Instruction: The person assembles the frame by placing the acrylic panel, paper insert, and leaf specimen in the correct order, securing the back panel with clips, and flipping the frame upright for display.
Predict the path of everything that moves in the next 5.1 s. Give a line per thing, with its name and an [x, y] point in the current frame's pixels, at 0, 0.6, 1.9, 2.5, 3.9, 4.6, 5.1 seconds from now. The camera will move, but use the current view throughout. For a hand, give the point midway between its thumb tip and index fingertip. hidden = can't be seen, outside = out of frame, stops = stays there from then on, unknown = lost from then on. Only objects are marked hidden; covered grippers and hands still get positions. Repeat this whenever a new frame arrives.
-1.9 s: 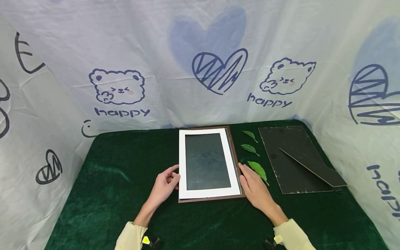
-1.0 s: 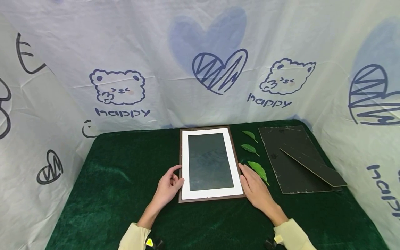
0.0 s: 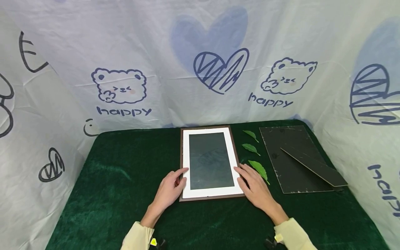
right hand: [233, 171] [234, 169] [293, 155] [285, 155] [261, 169] [267, 172] [267, 179]

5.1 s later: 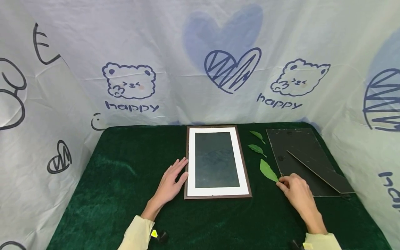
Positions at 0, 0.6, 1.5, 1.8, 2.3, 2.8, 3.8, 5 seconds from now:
large light green leaf: [268, 171] [260, 163] [219, 141] [215, 142] stops
right hand: [273, 181] [267, 171] [228, 145] [224, 143] [224, 142] [223, 143] [249, 142] [259, 154]

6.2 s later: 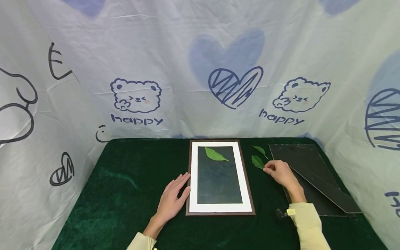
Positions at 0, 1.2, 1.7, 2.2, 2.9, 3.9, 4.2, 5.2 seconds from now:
small green leaf: [258, 162] [248, 160] [230, 163] [223, 171] [217, 173] [216, 170] stops
right hand: [259, 167] [253, 164] [240, 167] [231, 172] [225, 177] [243, 162] [256, 159] [261, 159]

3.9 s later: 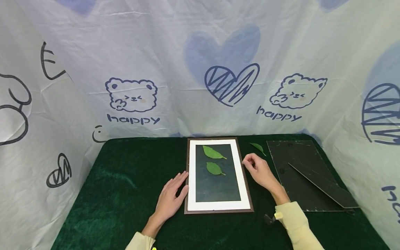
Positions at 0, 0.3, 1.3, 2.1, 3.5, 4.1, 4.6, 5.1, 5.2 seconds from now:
small green leaf: [258, 147] [258, 147] [255, 148] [252, 155] [246, 157] [226, 171] [216, 181] [212, 184] [212, 184]
right hand: [240, 160] [254, 157] [259, 156] [257, 160] [251, 162] [234, 174] [224, 183] [221, 185] [221, 185]

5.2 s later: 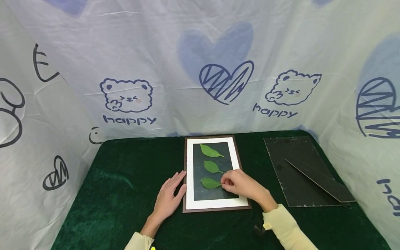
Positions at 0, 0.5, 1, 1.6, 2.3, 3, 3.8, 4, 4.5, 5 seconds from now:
black back panel with stand: [299, 169] [299, 169] [299, 169] [299, 169] [299, 169] [299, 170] [299, 172] [302, 174] [301, 175] [281, 168]
right hand: [219, 183] [219, 185] [221, 184] [244, 166] [300, 162] [308, 169] [313, 174] [314, 176] [318, 175] [298, 167]

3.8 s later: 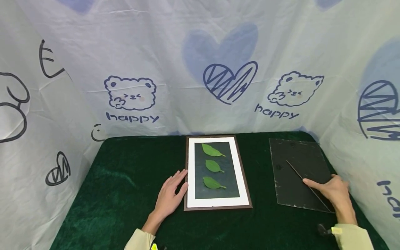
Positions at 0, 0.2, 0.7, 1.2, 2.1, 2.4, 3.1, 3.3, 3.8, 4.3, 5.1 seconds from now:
black back panel with stand: [300, 173] [303, 174] [302, 175] [283, 168] [237, 165] [230, 164] [224, 166] [224, 166] [221, 168] [220, 168] [215, 168]
right hand: [313, 175] [314, 177] [318, 176] [298, 168] [251, 160] [245, 158] [240, 160] [240, 161] [238, 160] [237, 160] [232, 162]

